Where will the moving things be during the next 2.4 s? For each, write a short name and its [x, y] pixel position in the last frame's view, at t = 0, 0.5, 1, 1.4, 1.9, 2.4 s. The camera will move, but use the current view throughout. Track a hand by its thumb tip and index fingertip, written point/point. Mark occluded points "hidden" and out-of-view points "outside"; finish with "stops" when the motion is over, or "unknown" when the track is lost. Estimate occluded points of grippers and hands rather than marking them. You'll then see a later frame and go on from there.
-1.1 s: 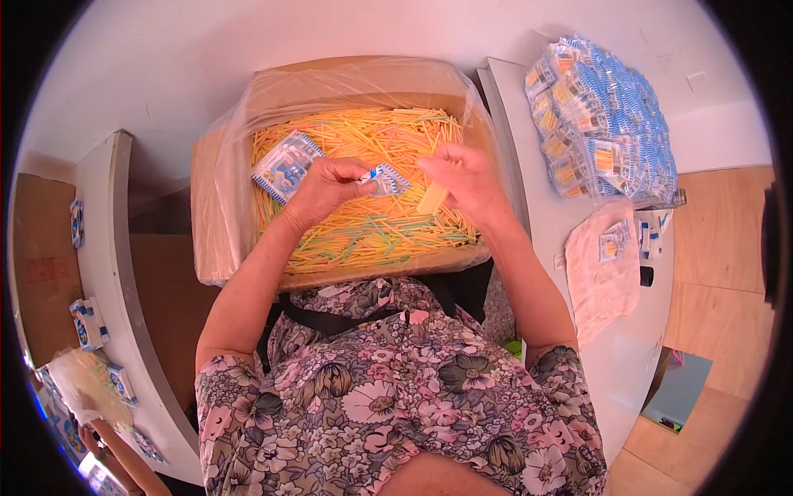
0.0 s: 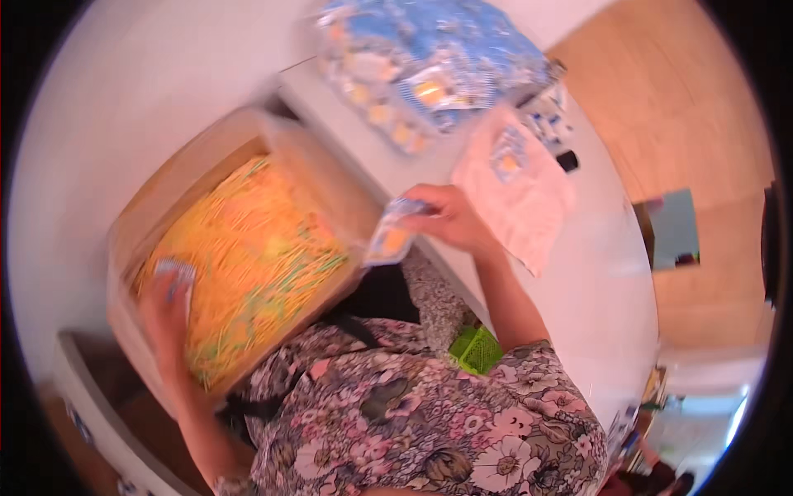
blue-and-white clear plastic packet: [394, 232] [528, 145] [515, 164] stops
small bunch of yellow sticks: [394, 239] [534, 147] [518, 162] [505, 174] stops
blue-and-white clear plastic packet: [176, 285] [176, 285] [180, 285] [180, 287] [187, 252] [199, 251]
left hand: [182, 288]/[174, 275] [179, 293]/[161, 268] [148, 308]/[138, 294] [125, 326]/[121, 321] [134, 322]/[142, 323] [136, 323]/[143, 325]
right hand: [400, 221]/[396, 206] [547, 137]/[546, 132] [531, 155]/[542, 143] [271, 274]/[257, 265] [168, 320]/[175, 313] [199, 323]/[201, 317]

